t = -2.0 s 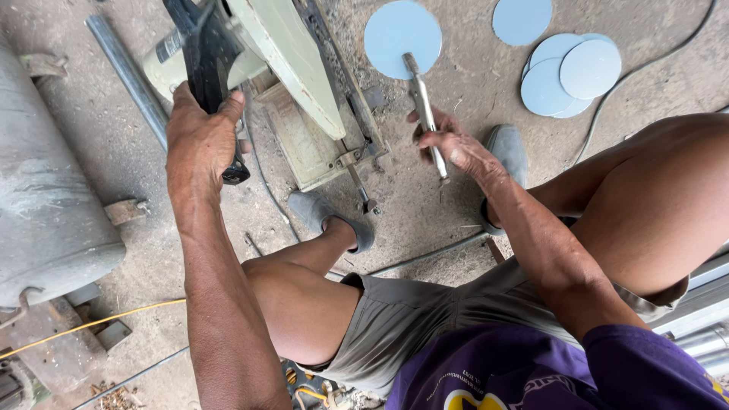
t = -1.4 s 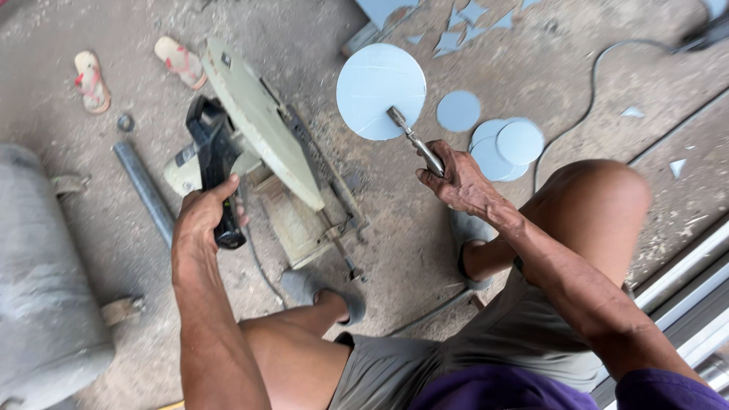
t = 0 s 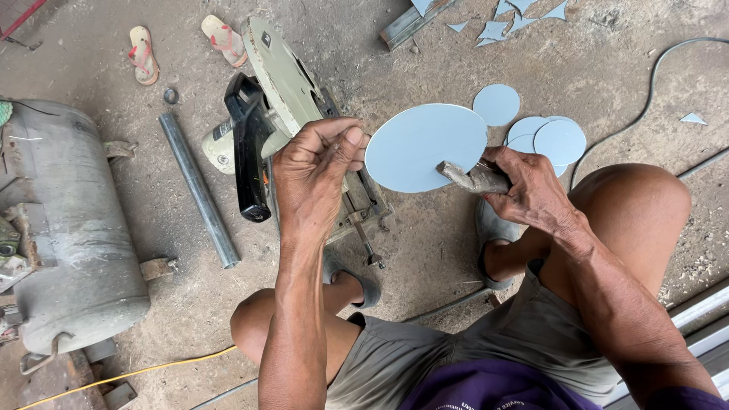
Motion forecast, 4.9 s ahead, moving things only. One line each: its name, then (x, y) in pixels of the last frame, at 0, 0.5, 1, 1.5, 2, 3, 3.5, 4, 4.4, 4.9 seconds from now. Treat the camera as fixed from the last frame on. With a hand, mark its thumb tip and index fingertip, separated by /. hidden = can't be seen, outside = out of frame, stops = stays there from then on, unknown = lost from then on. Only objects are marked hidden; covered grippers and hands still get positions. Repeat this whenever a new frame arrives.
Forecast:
light blue metal disc: (425, 148) (417, 114) (439, 161) (366, 205) (413, 197) (415, 209) (414, 220) (437, 227) (437, 227) (439, 236)
steel locking pliers: (478, 180) (465, 164) (447, 199) (389, 230) (425, 230) (431, 235) (439, 235) (472, 221) (582, 200) (584, 183)
left hand: (361, 137)/(359, 124) (375, 199)/(372, 188) (441, 255)/(462, 255) (409, 254)/(419, 254) (428, 248)/(432, 260) (433, 249)/(456, 254) (430, 255)/(441, 282) (445, 247)/(442, 272) (440, 189)/(444, 186) (427, 246)/(429, 208)
right hand: (481, 188)/(484, 161) (463, 182)/(476, 158) (431, 213)/(434, 205) (393, 250)/(397, 239) (423, 242)/(431, 240) (436, 255)/(448, 249) (446, 247)/(458, 248) (499, 238)/(476, 239) (565, 181)/(549, 170) (584, 164)/(560, 167)

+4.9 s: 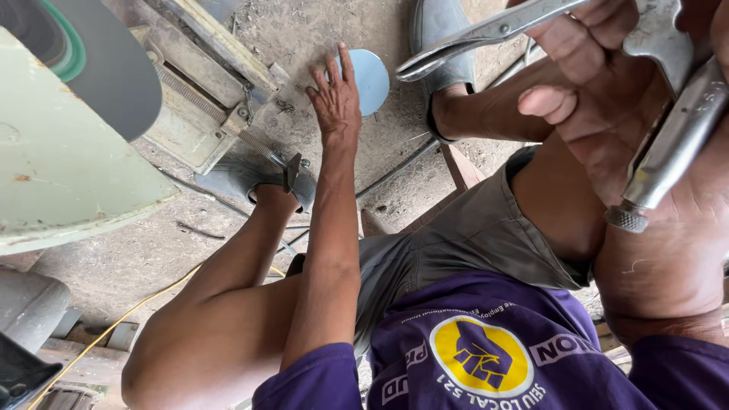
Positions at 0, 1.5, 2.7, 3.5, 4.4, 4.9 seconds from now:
light blue metal disc: (364, 82) (333, 97) (301, 160) stops
steel locking pliers: (666, 97) (618, 115) (433, 168) (428, 164) (422, 163) (416, 170)
left hand: (352, 99)/(336, 39) (275, 118)/(282, 102) (280, 208)/(258, 202) (276, 209)/(253, 196) (262, 197)/(245, 179) (260, 198)/(246, 180)
right hand: (696, 62)/(604, 19) (559, 187)/(540, 90) (424, 229)/(413, 148) (427, 212)/(421, 140) (420, 201)/(416, 156) (418, 207)/(410, 160)

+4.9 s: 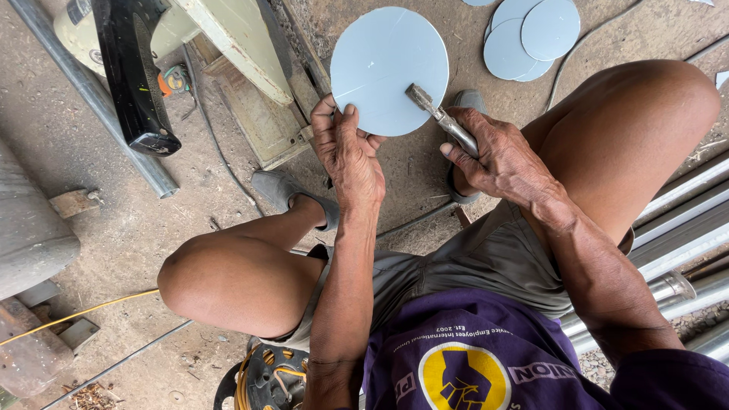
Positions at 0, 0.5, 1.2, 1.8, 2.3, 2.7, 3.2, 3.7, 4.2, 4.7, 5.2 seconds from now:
light blue metal disc: (390, 72) (419, 43) (430, 25) (399, 54) outside (475, 8) (477, 2) (461, 5) (431, 15) (339, 33) (305, 22)
steel locking pliers: (448, 123) (466, 106) (467, 103) (447, 114) (507, 78) (493, 81) (491, 83) (479, 83) (460, 86) (361, 79) (325, 64)
left hand: (349, 105)/(343, 96) (511, 219)/(495, 166) (503, 196)/(497, 164) (496, 191)/(493, 180) (295, 192)/(282, 175) (121, 48)/(148, 79) (123, 41)/(152, 70) (127, 41)/(151, 74) (158, 47)/(145, 62) (169, 56)/(140, 61) (169, 52)/(139, 55)
right hand: (443, 152)/(445, 118) (449, 133)/(467, 118) (449, 130)/(465, 115) (433, 139)/(461, 133) (474, 100)/(487, 101) (467, 112)/(482, 101) (464, 110)/(482, 93) (457, 117)/(471, 101) (441, 117)/(462, 114) (356, 99)/(364, 101) (327, 96)/(331, 85)

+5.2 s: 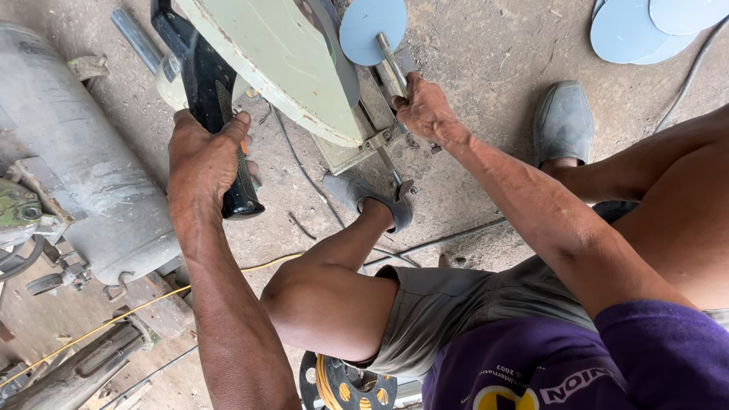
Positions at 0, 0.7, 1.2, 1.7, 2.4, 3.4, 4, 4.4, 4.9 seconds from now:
light blue metal disc: (372, 28) (380, 41) (371, 28) (378, 38) (385, 50) (368, 21) (374, 33) (381, 41) (373, 37)
steel locking pliers: (394, 71) (393, 91) (392, 73) (425, 70) (441, 42) (401, 52) (414, 60) (437, 41) (416, 11)
right hand: (396, 106)/(400, 91) (391, 124)/(397, 110) (396, 113)/(400, 94) (431, 102)/(430, 88) (469, 56)/(461, 42) (415, 81)/(414, 64) (431, 90)/(427, 75) (457, 56)/(447, 44) (438, 21)/(438, 20)

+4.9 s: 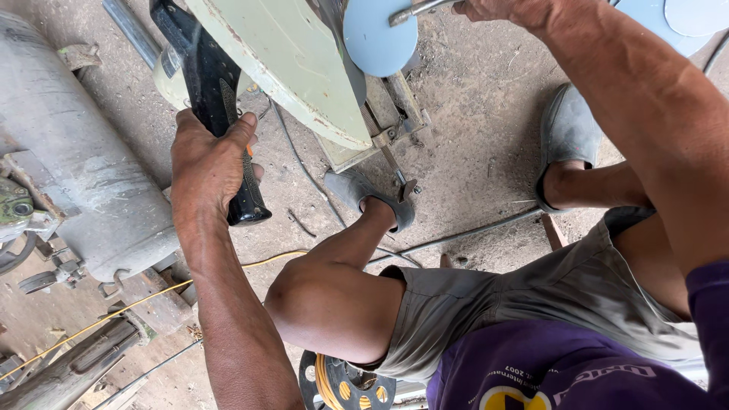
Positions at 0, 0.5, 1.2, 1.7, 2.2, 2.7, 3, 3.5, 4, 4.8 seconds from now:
light blue metal disc: (380, 33) (400, 66) (413, 37) hidden hidden hidden hidden (568, 41) (472, 165) (505, 121)
steel locking pliers: (426, 7) (432, 24) (471, 21) outside (656, 15) (658, 30) (663, 26) (624, 163) (537, 235) (528, 183)
left hand: (250, 117)/(220, 111) (251, 119)/(219, 109) (249, 116)/(222, 113) (230, 89)/(233, 113) (235, 97)/(232, 122) (233, 90)/(239, 117) (236, 72)/(227, 102) (200, 73)/(135, 84) (460, 220)/(472, 193) (529, 257)/(529, 238)
right hand: (449, 17)/(448, 16) (463, 24)/(462, 20) (489, 37)/(489, 26) outside (632, 8)/outside (645, 22)/outside (621, 50)/outside (600, 207)/(636, 163) (544, 266)/(561, 211) (514, 233)/(525, 198)

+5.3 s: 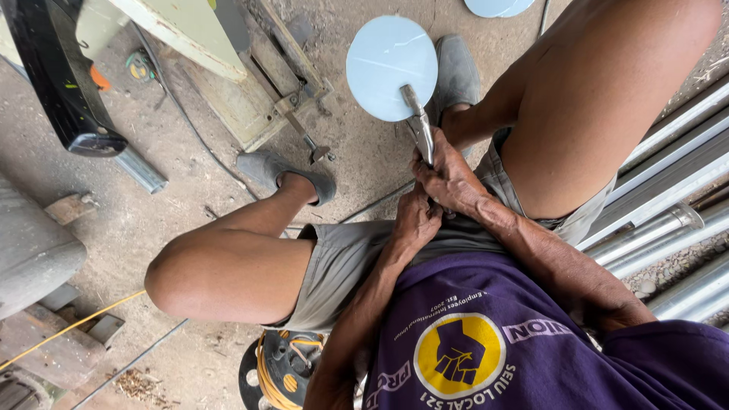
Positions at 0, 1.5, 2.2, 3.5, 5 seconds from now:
light blue metal disc: (392, 68) (417, 58) (409, 81) (360, 87) (346, 100)
steel locking pliers: (420, 131) (439, 126) (437, 135) (398, 142) (404, 145)
left hand: (437, 201)/(430, 177) (437, 194)/(426, 163) (438, 199)/(430, 182) (345, 101)/(346, 96) (358, 126)/(353, 114)
right hand: (412, 165)/(413, 137) (423, 163)/(438, 129) (427, 171)/(448, 144) (399, 177)/(395, 157) (397, 173)/(392, 125)

